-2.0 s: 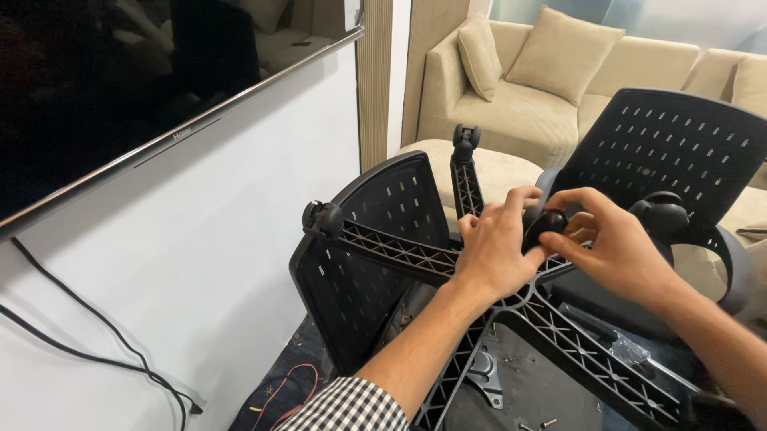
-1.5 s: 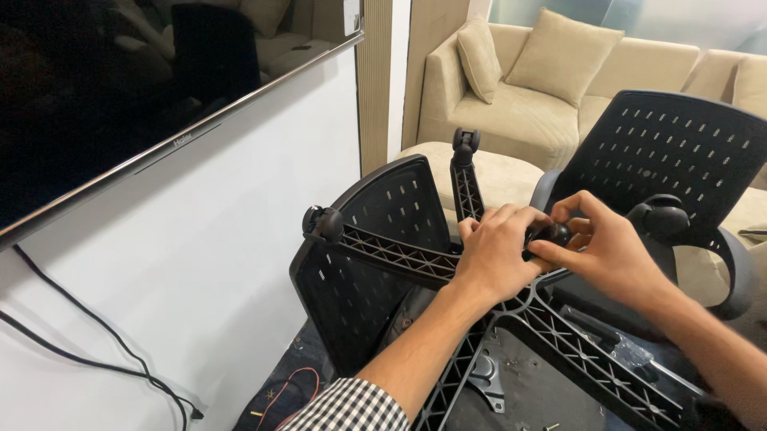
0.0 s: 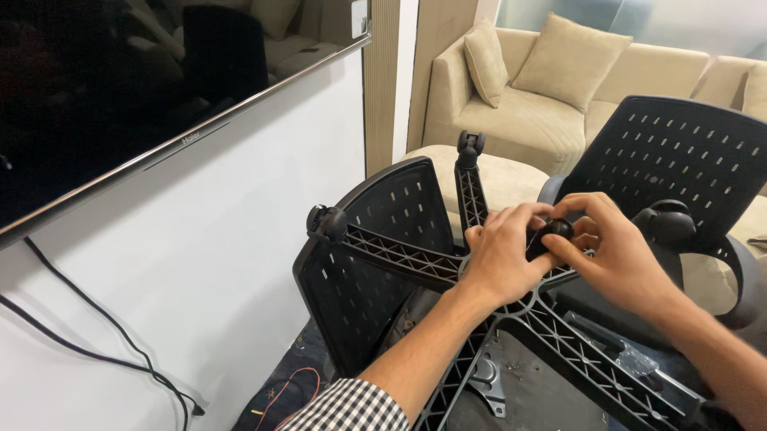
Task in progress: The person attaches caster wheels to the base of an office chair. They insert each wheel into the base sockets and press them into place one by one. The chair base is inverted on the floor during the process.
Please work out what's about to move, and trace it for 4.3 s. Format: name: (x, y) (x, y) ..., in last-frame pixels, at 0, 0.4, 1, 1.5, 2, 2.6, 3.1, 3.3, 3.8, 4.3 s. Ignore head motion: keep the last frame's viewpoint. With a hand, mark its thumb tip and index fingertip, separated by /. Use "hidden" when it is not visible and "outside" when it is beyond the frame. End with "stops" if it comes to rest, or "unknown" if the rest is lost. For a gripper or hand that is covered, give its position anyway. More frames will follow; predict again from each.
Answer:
black-handled screwdriver: (550, 235) (554, 229) (550, 236) (552, 231) (549, 227) (558, 238) (566, 231) (557, 234) (548, 241) (550, 228)
left hand: (557, 260)/(548, 213) (548, 243)/(553, 213) (547, 257)/(542, 219) (541, 251)/(548, 220) (540, 245)/(534, 219) (549, 268)/(550, 232) (552, 251)/(543, 227) (546, 267)/(540, 230) (532, 266)/(536, 228) (546, 249)/(531, 214)
right hand: (547, 243)/(556, 211) (552, 240)/(557, 212) (543, 249)/(564, 222) (545, 254)/(556, 215) (559, 243)/(558, 207) (555, 255)/(561, 231) (554, 249)/(548, 223) (545, 248)/(553, 221) (531, 262)/(543, 225) (546, 245)/(541, 208)

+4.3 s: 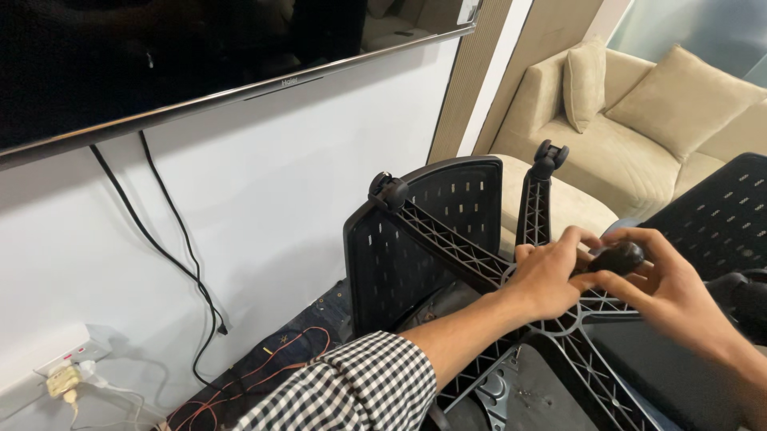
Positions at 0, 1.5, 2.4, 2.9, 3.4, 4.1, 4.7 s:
black-handled screwdriver: (612, 260) (625, 273) (622, 279) (625, 273) (617, 271) (604, 268) (611, 262)
left hand: (602, 279)/(596, 241) (591, 300)/(606, 263) (603, 312)/(608, 270) (607, 298)/(611, 262) (600, 290)/(608, 252) (600, 296)/(606, 254) (600, 282)/(610, 248)
right hand: (603, 275)/(609, 237) (594, 282)/(618, 259) (598, 294)/(630, 268) (600, 280)/(626, 252) (595, 287)/(613, 254) (598, 282)/(617, 254) (606, 283)/(616, 247)

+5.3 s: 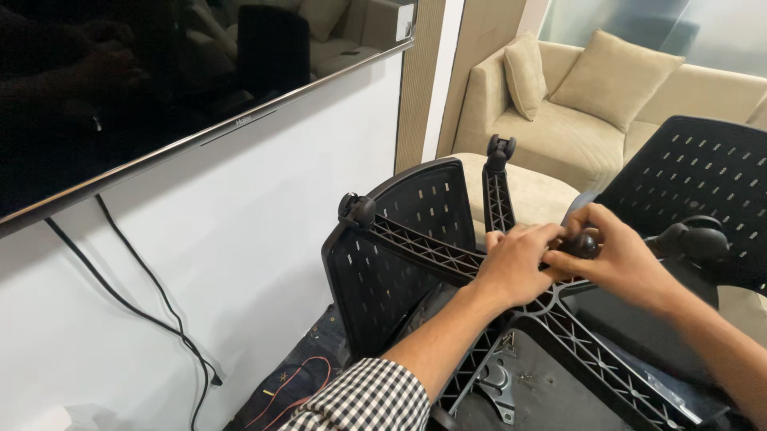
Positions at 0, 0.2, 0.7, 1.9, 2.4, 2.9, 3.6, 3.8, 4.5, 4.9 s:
left hand: (562, 271)/(563, 236) (559, 253)/(561, 221) (576, 266)/(570, 224) (561, 265)/(563, 221) (574, 261)/(566, 226) (561, 268)/(569, 233) (575, 274)/(573, 230) (567, 265)/(566, 231) (569, 269)/(569, 230) (572, 261)/(561, 219)
right hand: (549, 257)/(569, 230) (565, 251)/(568, 220) (561, 245)/(577, 222) (562, 252)/(570, 221) (565, 249)/(576, 226) (556, 256)/(577, 233) (572, 256)/(583, 224) (566, 258)/(579, 232) (562, 253)/(581, 230) (571, 253)/(581, 226)

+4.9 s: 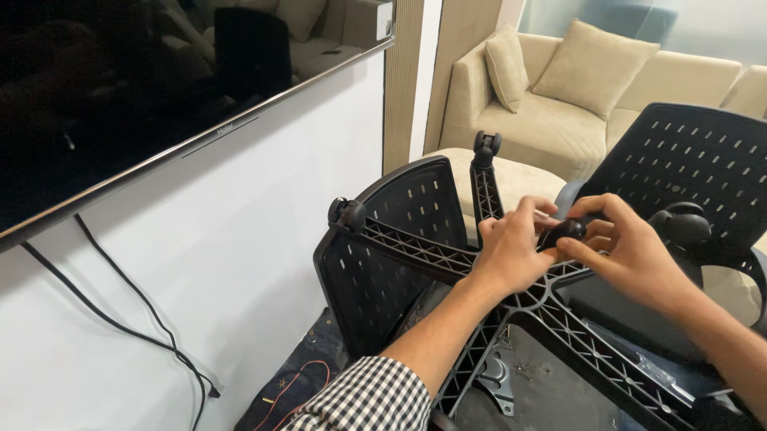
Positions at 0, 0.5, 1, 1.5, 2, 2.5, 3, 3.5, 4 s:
left hand: (566, 252)/(553, 211) (563, 255)/(554, 212) (566, 261)/(563, 228) (565, 248)/(564, 211) (563, 245)/(568, 223) (568, 259)/(565, 225) (558, 260)/(563, 223) (567, 254)/(565, 215) (573, 248)/(578, 209)

